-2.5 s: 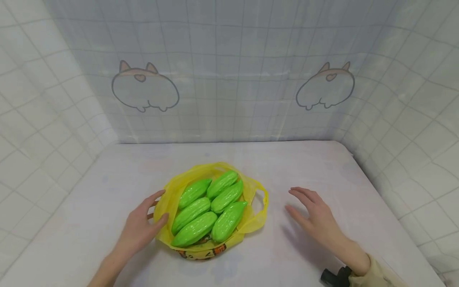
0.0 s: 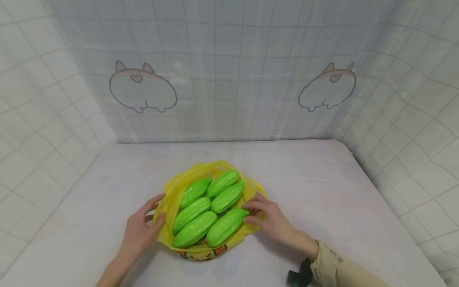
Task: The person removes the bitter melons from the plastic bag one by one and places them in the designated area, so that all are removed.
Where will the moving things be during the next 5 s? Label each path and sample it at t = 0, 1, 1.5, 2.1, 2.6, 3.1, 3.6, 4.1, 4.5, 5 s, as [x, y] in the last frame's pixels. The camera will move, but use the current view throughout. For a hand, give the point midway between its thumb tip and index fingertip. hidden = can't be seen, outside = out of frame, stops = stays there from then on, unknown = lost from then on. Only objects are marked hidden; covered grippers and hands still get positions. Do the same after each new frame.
green bitter melon: [226, 227] [230, 223] [252, 194] [280, 176] [281, 180] [282, 184] stops
right hand: [235, 217] [241, 212] [264, 189] [292, 173] [294, 176] [293, 183] [295, 173] [281, 177] [265, 184] [249, 185]

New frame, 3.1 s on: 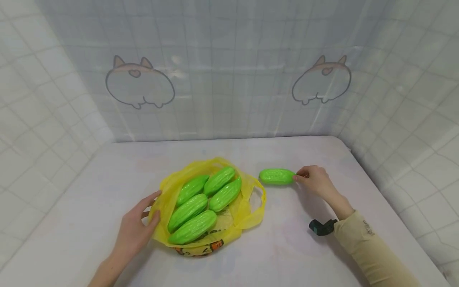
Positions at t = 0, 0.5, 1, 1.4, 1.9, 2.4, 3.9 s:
right hand: [290, 178] [292, 168] [278, 172] [262, 179] [246, 180] [234, 182] [231, 187]

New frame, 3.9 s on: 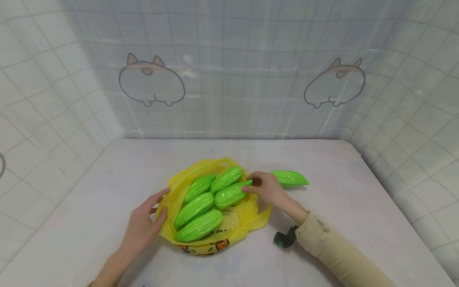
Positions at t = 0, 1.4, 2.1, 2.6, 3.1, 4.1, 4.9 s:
green bitter melon: [232, 195] [248, 189] [289, 190] [292, 196] [290, 194] [289, 191] [289, 190]
right hand: [238, 185] [260, 185] [305, 190] [307, 196] [305, 195] [308, 192] [305, 189]

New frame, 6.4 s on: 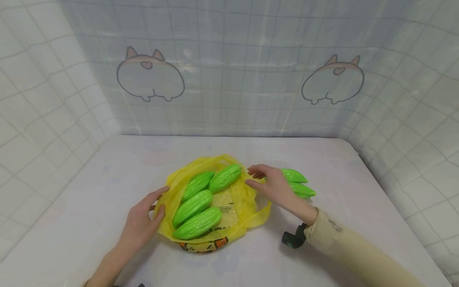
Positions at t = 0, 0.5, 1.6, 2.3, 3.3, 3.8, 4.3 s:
green bitter melon: [226, 177] [225, 178] [223, 183] [239, 178] [290, 204] [297, 207] [295, 206]
right hand: [241, 177] [229, 172] [227, 177] [245, 176] [300, 206] [307, 210] [304, 209]

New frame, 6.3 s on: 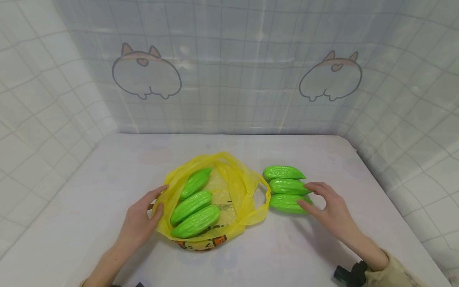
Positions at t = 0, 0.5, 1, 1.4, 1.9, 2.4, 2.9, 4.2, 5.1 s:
green bitter melon: [197, 221] [197, 221] [197, 221] [197, 221] [197, 221] [196, 222] [193, 223] [203, 216] [228, 208]
right hand: [296, 196] [272, 196] [236, 202] [219, 209] [209, 212] [203, 216] [201, 220] [213, 212] [236, 208]

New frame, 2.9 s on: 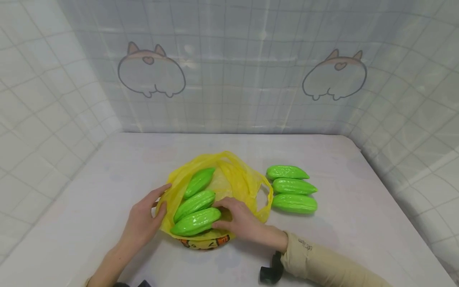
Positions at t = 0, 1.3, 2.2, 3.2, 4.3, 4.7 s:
green bitter melon: [196, 222] [207, 215] [231, 207] [260, 198] [316, 174] [330, 174]
right hand: [204, 218] [216, 211] [240, 207] [271, 199] [327, 179] [342, 177]

